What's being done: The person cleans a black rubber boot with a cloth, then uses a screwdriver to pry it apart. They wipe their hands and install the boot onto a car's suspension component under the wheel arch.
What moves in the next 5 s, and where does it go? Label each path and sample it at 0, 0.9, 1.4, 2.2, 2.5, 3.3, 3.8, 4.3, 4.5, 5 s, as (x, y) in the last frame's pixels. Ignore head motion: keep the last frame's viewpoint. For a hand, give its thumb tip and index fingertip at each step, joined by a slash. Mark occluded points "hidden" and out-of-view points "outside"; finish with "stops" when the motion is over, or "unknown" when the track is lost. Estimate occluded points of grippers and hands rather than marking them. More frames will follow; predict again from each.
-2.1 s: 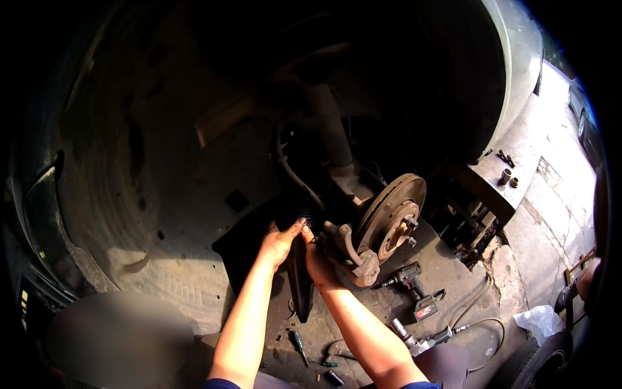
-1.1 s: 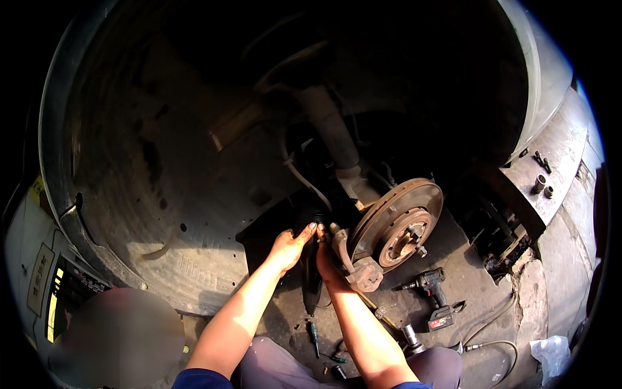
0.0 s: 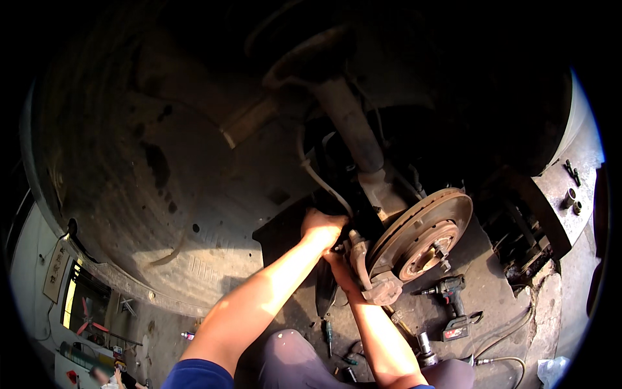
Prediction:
black rubber boot: (331, 209) (330, 198) (329, 195) (330, 183) (326, 183) hidden hidden (351, 185) (348, 183) (346, 183)
black cone-shaped boot installation tool: (326, 282) (326, 276) (329, 278) (327, 279) (324, 281) (320, 273) (324, 271) stops
left hand: (339, 221)/(335, 223) (341, 206)/(329, 205) (339, 208)/(317, 195) (344, 191)/(335, 190) (343, 191)/(331, 182) (330, 210)/(352, 204) (324, 208)/(344, 198) (334, 196)/(353, 189) (331, 197)/(351, 191) (327, 192)/(346, 185)
right hand: (322, 254)/(344, 230) (322, 249)/(348, 224) (326, 251)/(348, 228) (321, 247)/(335, 228) (318, 245)/(351, 223) (341, 205)/(357, 200) (345, 201)/(356, 193) (335, 187)/(354, 186) (333, 187)/(348, 183) (328, 194)/(337, 189)

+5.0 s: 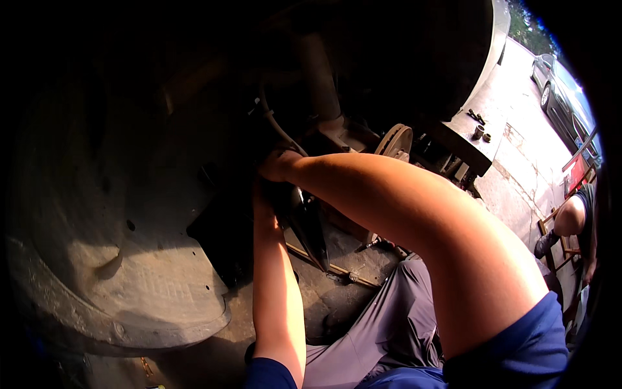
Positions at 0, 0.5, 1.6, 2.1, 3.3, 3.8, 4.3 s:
black rubber boot: (274, 154) (269, 149) (270, 177) hidden hidden hidden hidden
black cone-shaped boot installation tool: (308, 228) (308, 228) hidden (321, 261) (312, 270) (310, 297) (308, 324)
brake disc and steering knuckle assembly: (395, 145) (395, 145) (395, 145) (395, 145) (387, 172) (397, 168) (392, 171)
left hand: (258, 166)/(273, 156) (256, 160)/(270, 151) (275, 173)/(278, 172) (327, 173)/(322, 171) (365, 191)/(349, 174) (374, 191)/(356, 175) (361, 190)/(348, 175)
right hand: (257, 169)/(262, 164) (258, 165)/(270, 155) (251, 238)/(252, 219) (305, 247)/(302, 230) (338, 304)/(338, 299) (355, 326)/(362, 310) (299, 223)/(304, 213)

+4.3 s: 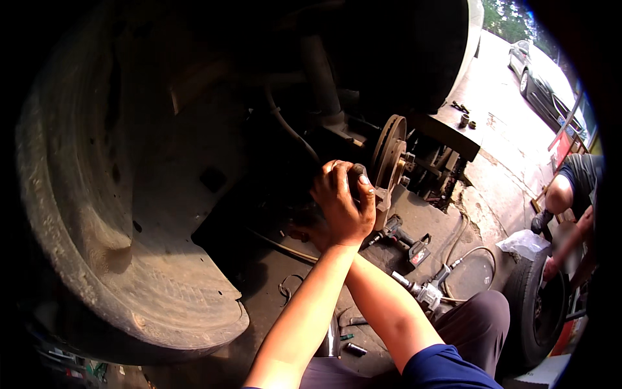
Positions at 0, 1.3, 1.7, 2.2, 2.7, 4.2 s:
black rubber boot: hidden (275, 184) (275, 189) (283, 196) (289, 199) (290, 191)
left hand: (366, 177)/(351, 166) (276, 169)/(284, 172) (268, 174)/(278, 175) (277, 185)/(288, 185) (283, 189)/(294, 189) (300, 172)/(294, 170)
right hand: (301, 226)/(305, 217) (284, 228)/(286, 216) (285, 228)/(285, 222) (287, 229)/(287, 222) (287, 228)/(288, 221) (294, 227)/(302, 231)

